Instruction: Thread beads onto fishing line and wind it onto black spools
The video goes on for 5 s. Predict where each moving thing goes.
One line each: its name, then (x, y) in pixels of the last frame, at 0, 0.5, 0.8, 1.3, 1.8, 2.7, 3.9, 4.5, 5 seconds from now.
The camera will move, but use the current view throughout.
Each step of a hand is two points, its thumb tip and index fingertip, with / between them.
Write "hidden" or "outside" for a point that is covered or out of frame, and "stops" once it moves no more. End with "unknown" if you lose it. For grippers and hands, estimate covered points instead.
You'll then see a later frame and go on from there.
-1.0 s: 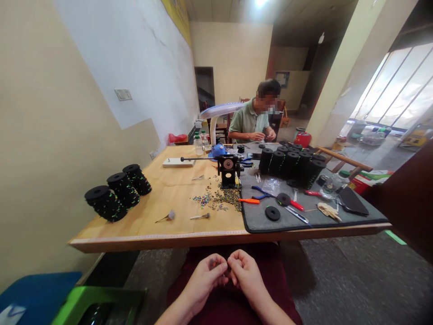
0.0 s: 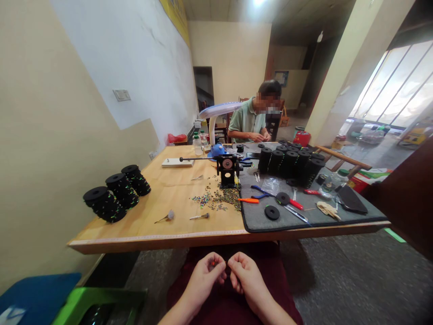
brown wire-loop bead threader with thin stem: (215, 265) (214, 267) (214, 267) (211, 261) (198, 248) (207, 254) hidden (187, 205) (187, 205)
gray wire-loop bead threader with white stem: (201, 217) (201, 217) (201, 217) (201, 217) (201, 217) (201, 217) (201, 217) (222, 268) (226, 270)
left hand: (229, 261)/(225, 267) (229, 263)/(225, 268) (228, 267)/(224, 269) (227, 259)/(226, 261) (212, 245)/(212, 247) (225, 254)/(221, 262) (198, 213)/(203, 209) (225, 261)/(219, 262) (232, 266)/(224, 268)
right hand: (228, 256)/(231, 267) (232, 252)/(235, 262) (231, 253)/(236, 263) (225, 264)/(230, 270) (231, 269)/(234, 271) (229, 254)/(227, 253) (237, 249)/(238, 257) (233, 249)/(236, 258) (229, 254)/(233, 263)

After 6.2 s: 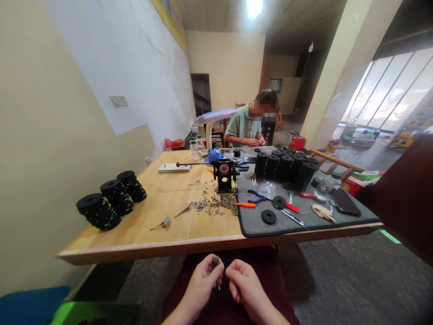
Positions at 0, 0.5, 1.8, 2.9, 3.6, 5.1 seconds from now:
gray wire-loop bead threader with white stem: (216, 266) (219, 267) (218, 266) (217, 269) (201, 256) (211, 266)
left hand: (226, 264)/(221, 269) (227, 267)/(224, 274) (226, 268)/(224, 274) (230, 270)/(228, 276) (212, 252)/(213, 252) (227, 263)/(224, 271)
right hand: (226, 266)/(229, 276) (227, 261)/(229, 270) (228, 263)/(228, 268) (229, 261)/(233, 270) (233, 279)/(236, 281) (224, 266)/(225, 266)

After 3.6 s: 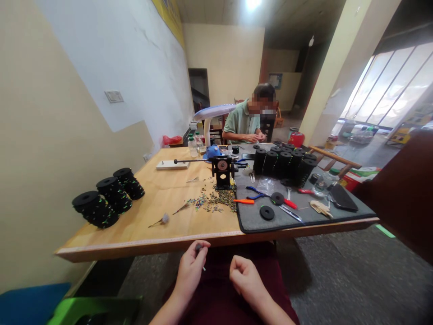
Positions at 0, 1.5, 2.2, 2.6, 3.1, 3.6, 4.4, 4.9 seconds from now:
gray wire-loop bead threader with white stem: (200, 252) (209, 261) (220, 270) (222, 269) (221, 267) (215, 262) (215, 260) (219, 264)
left hand: (210, 247)/(212, 248) (225, 258)/(223, 266) (227, 261)/(221, 263) (231, 264)/(225, 270) (230, 263)/(226, 267) (225, 256)/(221, 261) (227, 262)/(223, 267) (227, 264)/(228, 271)
right hand: (231, 273)/(234, 275) (223, 261)/(223, 261) (228, 253)/(233, 262) (226, 255)/(231, 263) (227, 254)/(231, 263) (228, 258)/(233, 268) (225, 259)/(228, 266) (227, 256)/(231, 264)

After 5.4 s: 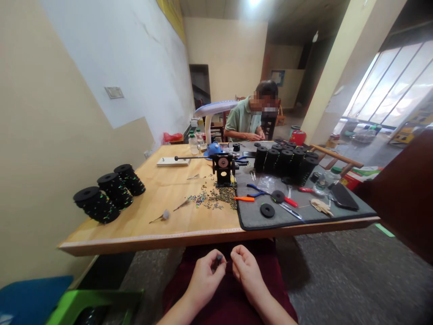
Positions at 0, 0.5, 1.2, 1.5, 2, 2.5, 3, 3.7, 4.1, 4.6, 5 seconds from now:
gray wire-loop bead threader with white stem: (218, 262) (213, 255) (201, 250) (212, 257) (207, 253) (207, 252) (200, 236) (190, 216) stops
left hand: (226, 262)/(226, 268) (224, 255)/(225, 258) (210, 243)/(212, 241) (227, 259)/(226, 259) (223, 250)/(218, 259) (220, 251)/(219, 260) (186, 210)/(191, 209) (236, 204)/(233, 202) (236, 205)/(235, 200) (234, 208)/(233, 203) (230, 210)/(231, 210)
right hand: (231, 249)/(234, 257) (223, 262)/(227, 266) (232, 261)/(235, 263) (227, 257)/(233, 264) (229, 252)/(227, 257) (221, 259)/(228, 264) (228, 253)/(233, 259) (242, 248)/(242, 254) stops

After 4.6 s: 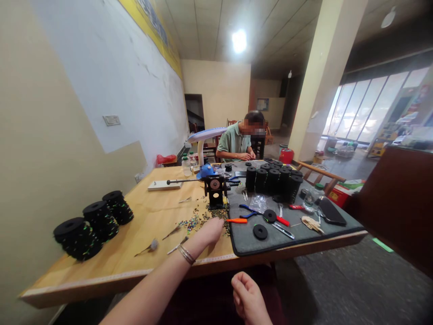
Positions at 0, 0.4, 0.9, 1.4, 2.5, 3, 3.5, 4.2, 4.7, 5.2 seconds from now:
small bead: hidden (223, 229) (217, 283) (218, 284) (218, 283) (219, 285) hidden hidden hidden hidden
left hand: (226, 232)/(226, 226) (221, 234)/(223, 234) (216, 286)/(213, 280) (216, 286)/(214, 279) (215, 286)/(214, 279) (218, 283)/(215, 277) (221, 288)/(220, 286) (216, 280)/(213, 288) (196, 269)/(195, 269) (200, 259)/(199, 263)
right hand: (234, 276)/(236, 287) (236, 277)/(238, 287) (218, 294)/(221, 307) (218, 292)/(222, 305) (218, 293)/(222, 305) (219, 289)/(223, 301) (221, 283)/(222, 299) (217, 296)/(220, 304) (228, 285)/(228, 295) (228, 287)/(227, 294)

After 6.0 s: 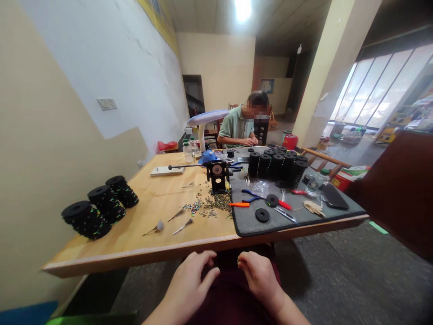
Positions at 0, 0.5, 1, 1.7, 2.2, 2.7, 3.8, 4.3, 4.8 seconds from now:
thin fishing line with threaded beads: (239, 261) (229, 270) (227, 262) (237, 258) (236, 256) (221, 265) (234, 263) hidden hidden
left hand: (218, 268)/(216, 263) (221, 267)/(224, 282) (219, 253)/(224, 263) (214, 243)/(217, 255) (215, 261)/(215, 277) (219, 261)/(217, 274) (239, 274)/(231, 281) (227, 258)/(223, 265) (216, 254)/(215, 262)
right hand: (241, 262)/(236, 265) (236, 270)/(228, 273) (229, 276)/(225, 278) (245, 262)/(240, 264) (245, 258)/(238, 256) (221, 270)/(220, 276) (240, 250)/(237, 255) (224, 263)/(229, 277) (221, 270)/(227, 279)

